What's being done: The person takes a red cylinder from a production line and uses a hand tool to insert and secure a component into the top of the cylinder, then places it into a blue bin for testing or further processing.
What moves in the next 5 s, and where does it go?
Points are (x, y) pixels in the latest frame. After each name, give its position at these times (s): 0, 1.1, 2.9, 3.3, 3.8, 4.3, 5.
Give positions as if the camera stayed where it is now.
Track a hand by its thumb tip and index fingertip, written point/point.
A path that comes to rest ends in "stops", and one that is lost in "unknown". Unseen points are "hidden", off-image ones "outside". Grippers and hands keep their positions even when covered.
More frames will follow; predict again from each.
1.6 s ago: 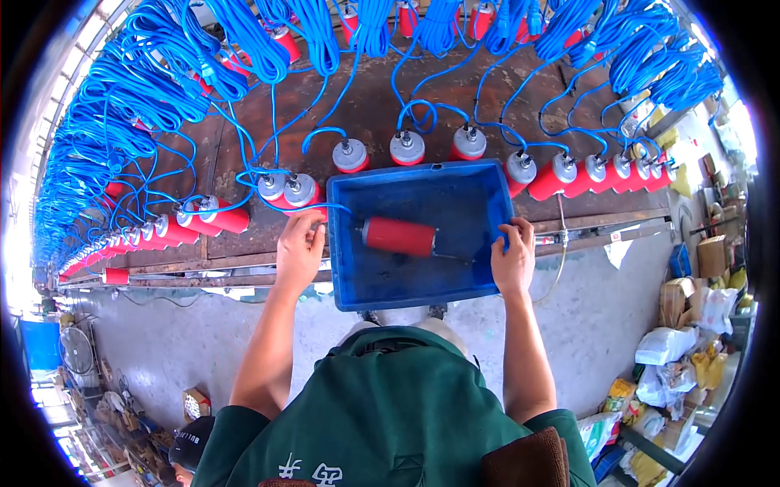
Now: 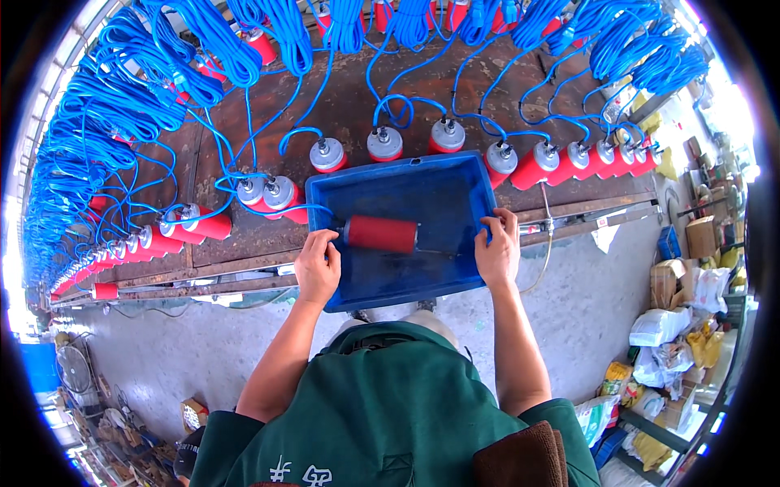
red cylinder with grey cap and blue cord: (380, 234) (379, 233) (362, 232) (331, 238) (311, 254) (310, 252) (316, 255)
metal T-handle tool with brass valve: (439, 252) (435, 252) (425, 254) (394, 251) (378, 254) (375, 250) (379, 255)
left hand: (331, 243)/(335, 235) (392, 235)/(398, 215) (353, 255)/(387, 211) (329, 264)/(359, 213) (322, 274)/(331, 225) (321, 274)/(329, 222) (323, 274)/(337, 224)

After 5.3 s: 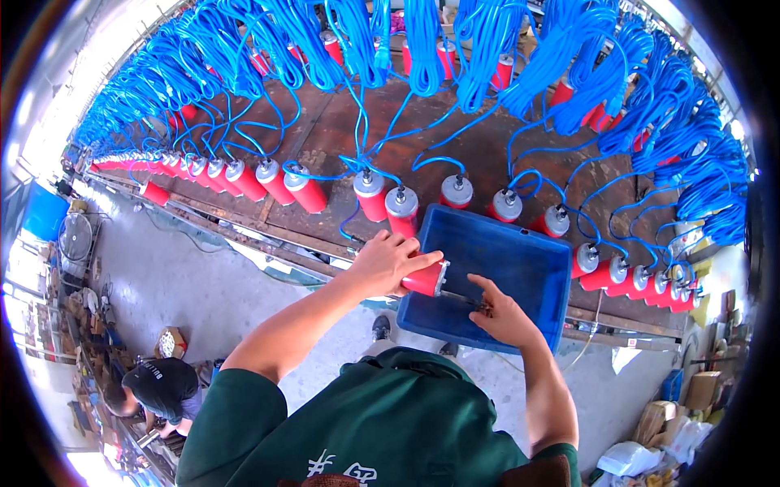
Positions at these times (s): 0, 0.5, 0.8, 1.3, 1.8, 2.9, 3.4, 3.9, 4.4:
red cylinder with grey cap and blue cord: (408, 273) (408, 271) (408, 272) (408, 272) (410, 271) (378, 255) (335, 197) stops
metal T-handle tool with brass valve: (463, 298) (452, 295) (449, 297) (449, 294) (466, 290) (469, 292) (502, 322) (483, 314) (501, 326)
left hand: (402, 290)/(440, 254) (402, 288)/(439, 255) (404, 290)/(439, 255) (403, 289)/(441, 256) (403, 289)/(442, 256) (359, 234)/(350, 228) (351, 197)/(329, 173) (355, 189)/(329, 169) (341, 199)/(316, 179)
right hand: (477, 304)/(470, 292) (454, 295)/(458, 299) (450, 298)/(457, 297) (448, 299)/(456, 297) (467, 303)/(472, 286) (445, 296)/(457, 277) (482, 317)/(487, 310) (464, 311)/(467, 308) (484, 323)/(484, 327)

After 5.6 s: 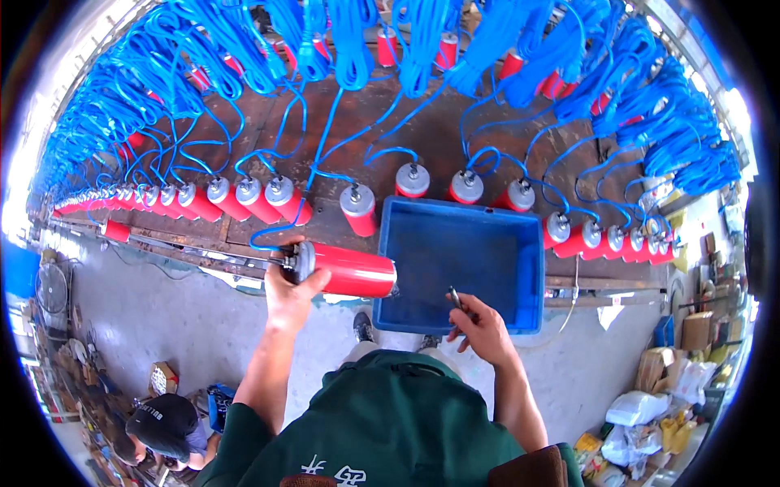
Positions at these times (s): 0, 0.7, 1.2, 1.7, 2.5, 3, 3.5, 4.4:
red cylinder with grey cap and blue cord: (345, 270) (366, 271) (365, 269) (366, 270) (368, 271) stops
metal T-handle tool with brass valve: (459, 302) (448, 289) (435, 297) stops
left hand: (329, 272)/(301, 237) (326, 248)/(343, 253) (325, 248)/(344, 253) (328, 247)/(346, 252) (329, 247)/(346, 252) (329, 248)/(346, 253) (330, 247)/(344, 252) (336, 247)/(350, 252)
right hand: (455, 311)/(452, 297) (459, 307)/(462, 296) (449, 305)/(448, 298) (462, 297)/(459, 286) (461, 287)/(458, 313) (462, 286)/(459, 312) (457, 304)/(457, 286) (453, 293)/(454, 277)

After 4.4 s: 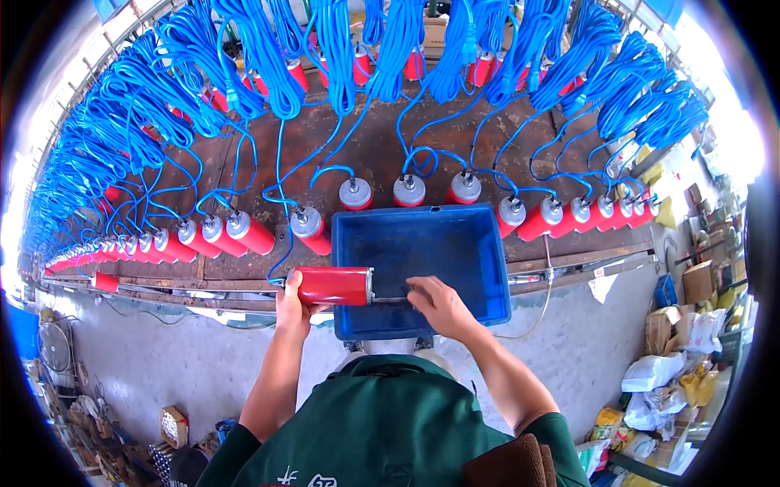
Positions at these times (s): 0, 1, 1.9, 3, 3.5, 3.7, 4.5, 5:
red cylinder with grey cap and blue cord: (331, 286) (329, 284) (322, 281) (330, 282) (329, 283) (328, 284) (405, 272) (403, 278)
metal T-handle tool with brass valve: (396, 300) (394, 293) (387, 288) (399, 285) (398, 285) (397, 286) (462, 279) (452, 282)
metal air chuck on hose: (547, 254) (547, 254) (545, 247) (448, 303) (439, 304) (437, 305) (546, 250) (548, 251)
left hand: (294, 269)/(311, 272) (291, 271)/(308, 271) (275, 273)/(288, 272) (288, 274)/(306, 272) (290, 273)/(308, 272) (291, 274)/(308, 272) (380, 260)/(363, 256) (379, 265)/(374, 267)
right hand: (411, 295)/(410, 280) (408, 293)/(406, 291) (542, 264)/(546, 261) (442, 271)/(431, 275) (434, 272)/(423, 279) (434, 273)/(424, 279) (537, 265)/(537, 278) (550, 275)/(552, 259)

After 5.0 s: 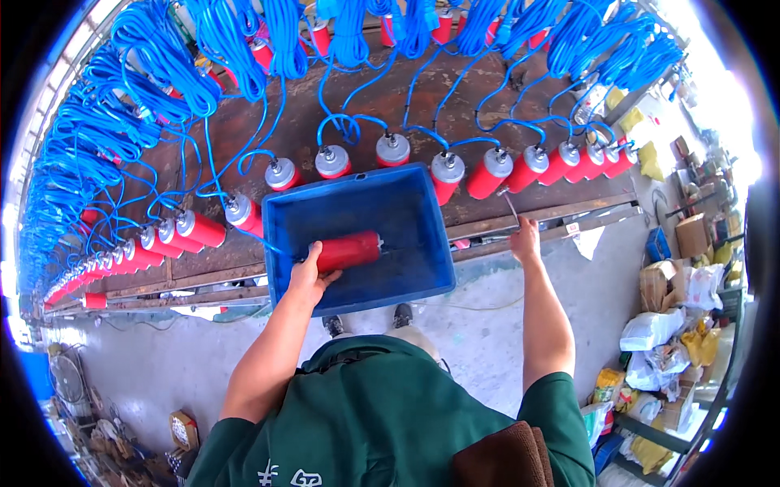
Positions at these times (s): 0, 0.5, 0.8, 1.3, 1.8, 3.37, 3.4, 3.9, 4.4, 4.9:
metal T-handle tool with brass valve: (397, 251) (395, 270) stops
left hand: (321, 242)/(321, 245) (322, 276)/(318, 264) (341, 292)/(339, 280) (323, 296)/(320, 296) stops
right hand: (517, 233)/(519, 215) (501, 229)/(506, 214) (450, 248)/(456, 231) (445, 253)/(451, 232) (445, 254)/(451, 234) stops

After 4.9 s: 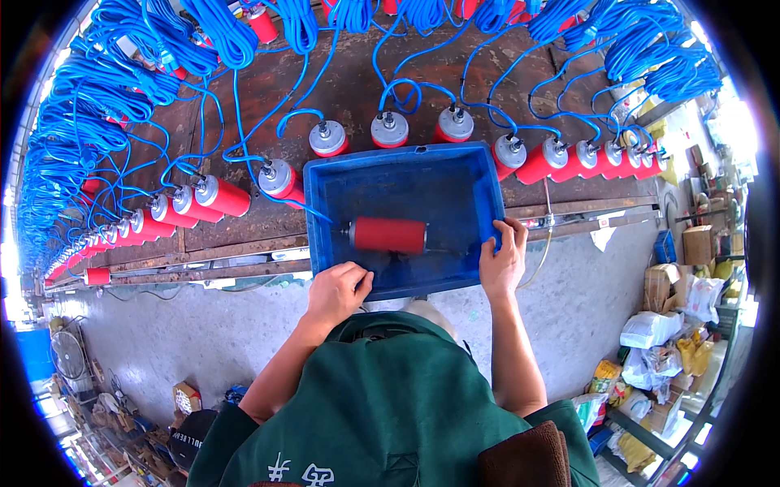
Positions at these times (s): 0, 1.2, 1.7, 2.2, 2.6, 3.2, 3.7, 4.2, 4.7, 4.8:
red cylinder with grey cap and blue cord: (388, 235) (386, 233) (380, 231) (347, 234) (323, 237) (312, 241) stops
metal T-handle tool with brass valve: (445, 251) (436, 253) (431, 252) (409, 251) (384, 239) stops
left hand: (372, 275)/(364, 278) (382, 248)/(404, 212) (363, 248)/(406, 211) (328, 256)/(375, 211) (317, 261)/(346, 211) (317, 262)/(334, 213) unknown
right hand: (494, 239)/(500, 222) (489, 239)/(495, 222) (486, 237)/(491, 221) (478, 238)/(479, 224) (400, 230)/(405, 246) (389, 252)/(392, 224) (396, 249)/(388, 223) (393, 243)/(401, 247) (399, 253)/(387, 233) (405, 250)/(402, 232)

